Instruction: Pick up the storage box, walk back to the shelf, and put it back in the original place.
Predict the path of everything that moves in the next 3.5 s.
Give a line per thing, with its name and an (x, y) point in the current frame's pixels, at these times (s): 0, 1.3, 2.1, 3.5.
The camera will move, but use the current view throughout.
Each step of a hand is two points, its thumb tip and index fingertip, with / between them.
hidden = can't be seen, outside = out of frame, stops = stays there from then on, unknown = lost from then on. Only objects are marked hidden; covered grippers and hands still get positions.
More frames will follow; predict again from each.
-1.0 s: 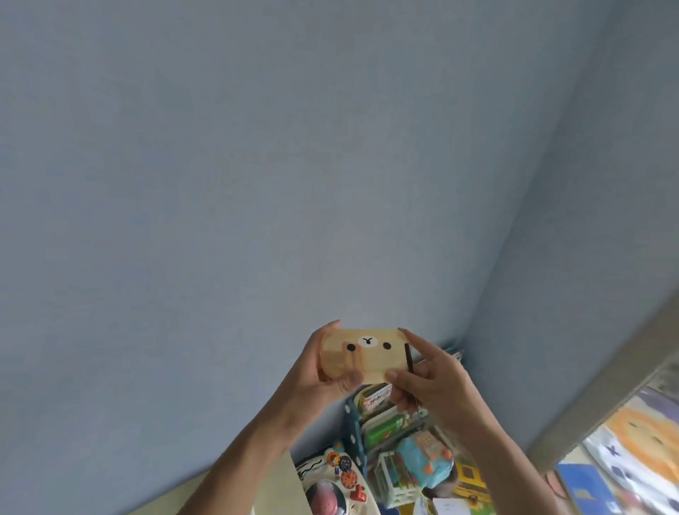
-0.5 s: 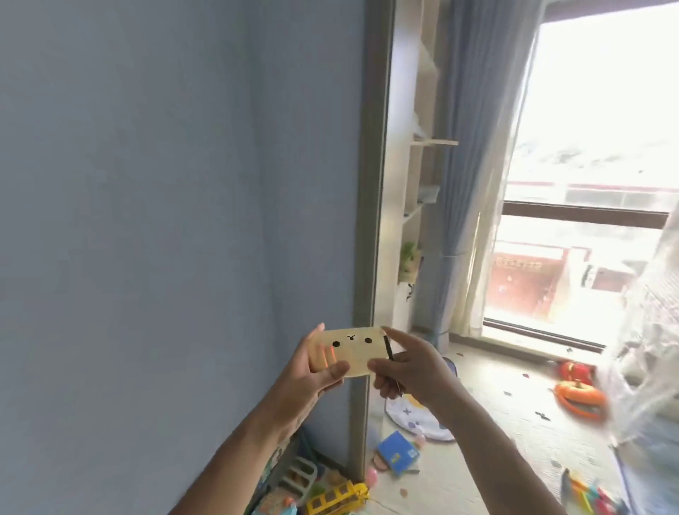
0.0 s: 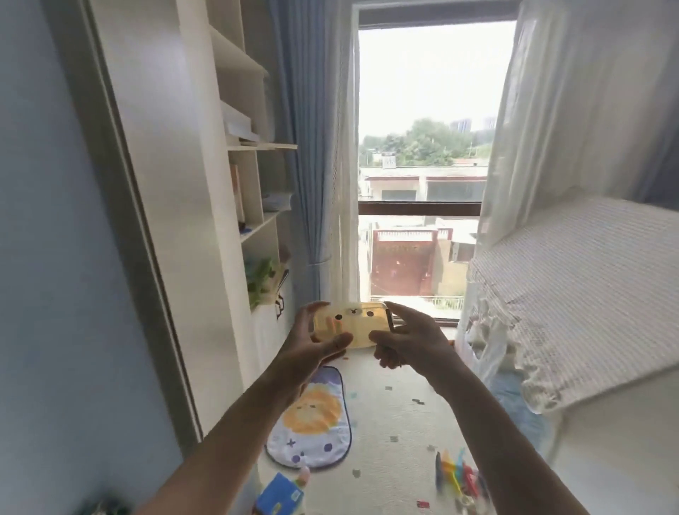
small yellow bear-face storage box: (352, 324) (356, 204) (285, 200) (265, 211)
left hand: (357, 343)/(335, 308) (359, 204)/(346, 199) (289, 200)/(276, 199) (270, 210)/(262, 213)
right hand: (374, 339)/(374, 314) (363, 207)/(362, 204) (291, 201)/(288, 199) (270, 211)/(270, 210)

